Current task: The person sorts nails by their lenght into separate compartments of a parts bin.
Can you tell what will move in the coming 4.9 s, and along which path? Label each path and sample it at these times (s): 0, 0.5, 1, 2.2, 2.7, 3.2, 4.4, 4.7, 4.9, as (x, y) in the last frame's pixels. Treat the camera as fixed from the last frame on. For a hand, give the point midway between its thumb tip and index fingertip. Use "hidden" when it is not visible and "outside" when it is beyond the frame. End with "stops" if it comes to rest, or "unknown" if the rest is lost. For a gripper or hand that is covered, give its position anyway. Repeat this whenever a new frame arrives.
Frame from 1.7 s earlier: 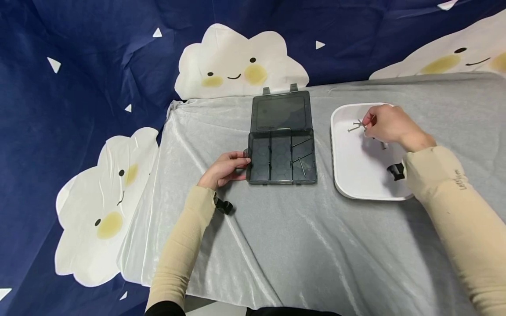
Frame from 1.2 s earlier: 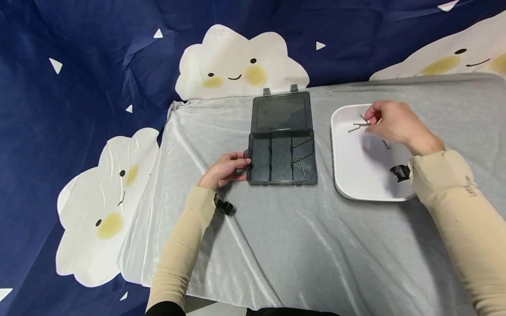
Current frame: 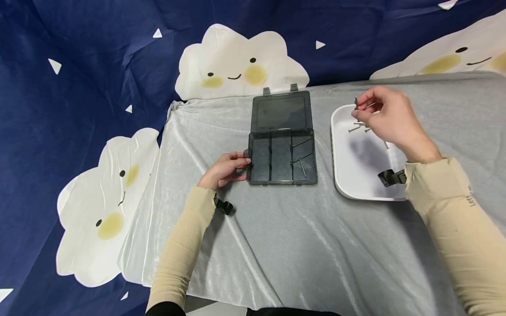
long metal nail: (357, 108) (341, 113) (325, 122) (311, 149) (311, 154) (300, 157) stops
right hand: (360, 111) (343, 113) (327, 120) (315, 141) (318, 145) (319, 143) (365, 117) (362, 125) (362, 127)

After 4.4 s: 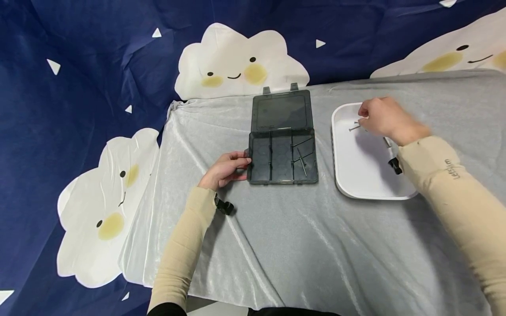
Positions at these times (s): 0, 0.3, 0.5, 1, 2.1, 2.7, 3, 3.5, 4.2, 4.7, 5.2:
long metal nail: hidden hidden hidden (351, 134) (352, 147) (351, 147) (351, 147) (352, 140) (362, 127) (367, 111) (342, 123)
right hand: (366, 116) (363, 124) (363, 126) (363, 131) (362, 143) (362, 144) (363, 142) (364, 136) (370, 115) (369, 103) (345, 112)

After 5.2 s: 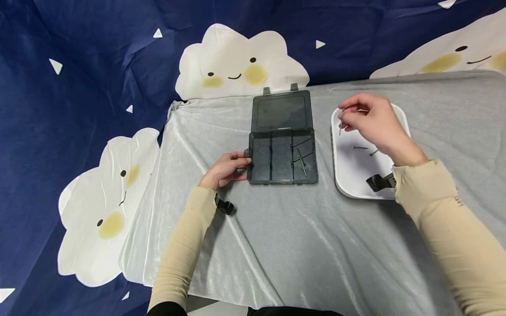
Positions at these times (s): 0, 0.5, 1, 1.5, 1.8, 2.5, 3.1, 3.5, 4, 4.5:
long metal nail: (342, 123) (317, 140) (305, 156) (302, 165) (302, 166) (298, 169) stops
right hand: (345, 112) (321, 131) (310, 144) (308, 152) (307, 154) (316, 146) (345, 127) (358, 133) (365, 147) (368, 148)

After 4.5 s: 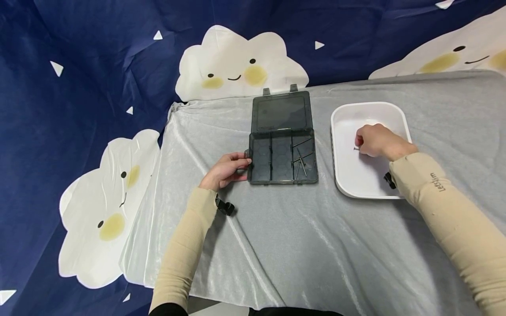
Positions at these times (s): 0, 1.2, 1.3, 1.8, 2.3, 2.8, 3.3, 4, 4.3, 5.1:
short metal nail: (358, 148) (359, 142) (359, 139) (361, 130) (362, 120) (353, 108) (326, 111) (294, 132) (282, 132) (281, 144)
right hand: (367, 148) (365, 143) (365, 141) (368, 130) (367, 120) (356, 110) (329, 114) (300, 131) (295, 136) (290, 143)

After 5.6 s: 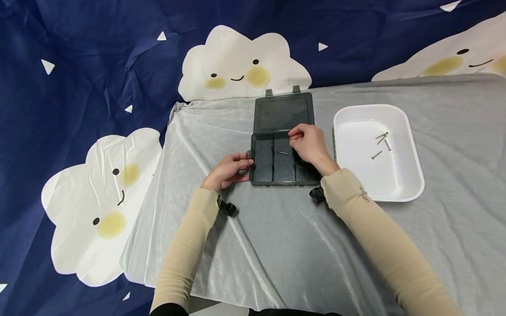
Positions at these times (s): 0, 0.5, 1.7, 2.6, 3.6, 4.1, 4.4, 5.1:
short metal nail: (376, 154) (376, 154) (376, 154) (374, 162) (372, 172) (373, 170) (371, 167) (369, 149)
right hand: (296, 137) (313, 133) (380, 157) (379, 161) (378, 172) (379, 172) (380, 167) (375, 150)

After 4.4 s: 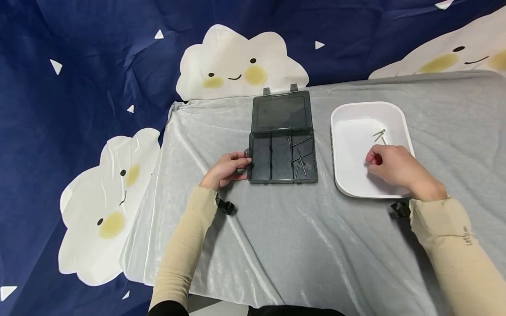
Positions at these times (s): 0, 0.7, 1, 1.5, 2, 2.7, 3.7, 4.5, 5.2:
short metal nail: (368, 164) (365, 146) (362, 142) (347, 133) (329, 130) (295, 144) (281, 169) (280, 177) (280, 177)
right hand: (377, 164) (371, 147) (368, 143) (352, 133) (333, 128) (302, 141) (288, 167) (296, 156) (343, 121)

